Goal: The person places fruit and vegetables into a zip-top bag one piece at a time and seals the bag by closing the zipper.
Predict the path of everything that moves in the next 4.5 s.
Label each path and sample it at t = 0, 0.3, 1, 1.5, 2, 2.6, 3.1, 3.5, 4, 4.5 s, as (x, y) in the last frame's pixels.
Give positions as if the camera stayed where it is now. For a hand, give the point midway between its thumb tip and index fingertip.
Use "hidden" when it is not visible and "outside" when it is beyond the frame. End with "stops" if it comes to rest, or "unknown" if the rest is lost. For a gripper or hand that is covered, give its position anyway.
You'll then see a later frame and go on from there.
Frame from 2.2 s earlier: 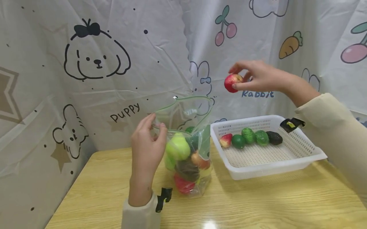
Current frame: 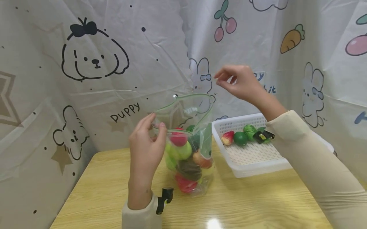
red and yellow fruit: (228, 138) (228, 138) (228, 138) (224, 138) (225, 138) (222, 119) (203, 77) (187, 87) (174, 124) (174, 124)
right hand: (211, 83) (217, 96) (216, 133) (218, 143) (219, 143) (215, 122) (202, 82) (188, 90) (182, 99) (186, 99)

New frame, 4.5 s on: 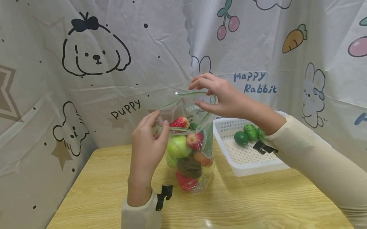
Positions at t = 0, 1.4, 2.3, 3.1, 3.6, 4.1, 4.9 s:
smooth dark green lime: (241, 138) (240, 137) (243, 148) (233, 118) (214, 90) (198, 104) (187, 129)
right hand: (189, 97) (231, 136) (232, 150) (222, 120) (204, 95) (188, 106) (199, 107)

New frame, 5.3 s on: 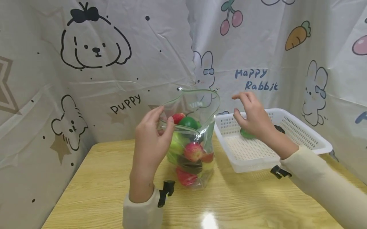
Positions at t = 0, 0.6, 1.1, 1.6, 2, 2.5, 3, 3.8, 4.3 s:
bumpy green avocado: (247, 133) (249, 132) (252, 136) (252, 140) (251, 133) (234, 83) (206, 94) (206, 116) (206, 116)
right hand: (227, 105) (243, 133) (244, 136) (241, 140) (240, 132) (223, 87) (198, 95) (237, 101) (247, 119)

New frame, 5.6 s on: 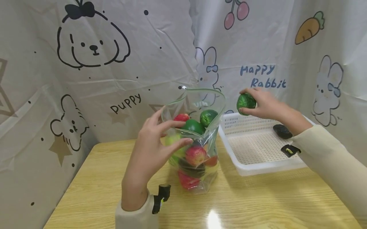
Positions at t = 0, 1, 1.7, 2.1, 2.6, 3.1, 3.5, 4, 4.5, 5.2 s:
bumpy green avocado: (246, 104) (186, 144) stops
black avocado: (283, 131) (283, 131) (283, 131) (283, 131) (283, 131) (285, 133) (279, 134) (272, 128) (260, 100) (206, 96)
left hand: (183, 131) (178, 125) (179, 125) (181, 126) (183, 126) (183, 128) (183, 128) (183, 129) (183, 125) (182, 124)
right hand: (234, 103) (187, 98) (223, 89) (247, 98) (261, 121) (264, 130) (266, 136) (259, 130) (246, 104) (197, 99)

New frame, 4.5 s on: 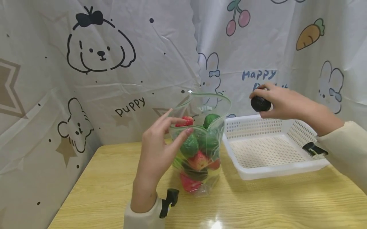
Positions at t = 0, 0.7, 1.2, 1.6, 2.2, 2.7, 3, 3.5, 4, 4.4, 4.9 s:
clear zip-top bag: (197, 144) (197, 146) (196, 146) (196, 146) (198, 144) (197, 146) (198, 146) (204, 148) (195, 152) (198, 153) (209, 157)
small red apple: (198, 161) (198, 161) (198, 161) (198, 161) (198, 161) (200, 160) (204, 160) (219, 161) hidden hidden hidden
red and yellow fruit: (185, 122) (185, 122) (185, 122) (185, 122) (185, 122) (186, 121) (184, 125) (186, 132) (174, 145) (175, 151) (189, 156)
smooth dark green lime: (207, 140) (207, 140) (207, 140) (207, 140) (207, 140) (213, 148) hidden hidden hidden hidden hidden
bumpy green avocado: (213, 122) (213, 122) (213, 122) (213, 122) (213, 122) (214, 123) (212, 122) (211, 121) (198, 124) (197, 125) (200, 126)
bumpy green avocado: (189, 146) (189, 146) (189, 146) (189, 146) (189, 146) (192, 147) (195, 148) (211, 151) (203, 168) (216, 157) (233, 149)
black avocado: (261, 103) (208, 99) (197, 124) (197, 124) (197, 124) (200, 125) (200, 125) (208, 128) (195, 142) (194, 142) (206, 139)
left hand: (186, 127) (185, 126) (183, 123) (183, 121) (175, 114) (187, 121) (188, 125) (201, 140) (169, 117) (159, 118) (165, 121)
right hand: (248, 107) (199, 102) (201, 103) (226, 107) (204, 128) (207, 137) (206, 137) (222, 128) (219, 156) (236, 128) (243, 112)

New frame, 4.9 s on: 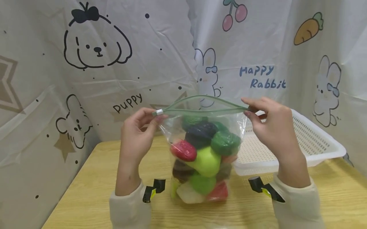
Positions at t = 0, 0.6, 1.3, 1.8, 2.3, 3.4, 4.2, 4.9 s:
clear zip-top bag: (202, 151) (205, 156) (207, 159) (208, 163) (207, 162) (203, 157) (197, 150) (190, 142)
red and yellow fruit: (183, 151) (191, 165) (193, 170) (194, 166) (191, 163) (185, 155) (179, 135) (173, 123)
bumpy green avocado: (194, 122) (193, 132) (198, 131) (201, 131) (203, 129) hidden hidden hidden
bumpy green avocado: (225, 143) hidden hidden (236, 164) (236, 158) (230, 142) (210, 120) hidden
black avocado: (200, 134) (195, 150) (203, 150) (209, 149) (211, 144) (204, 137) (192, 118) hidden
left hand: (159, 116) (172, 131) (178, 139) (175, 132) (168, 129) (160, 128) (177, 133) (189, 153)
right hand: (237, 107) (195, 129) (184, 137) (202, 128) (212, 127) (245, 117) (211, 134) (196, 149)

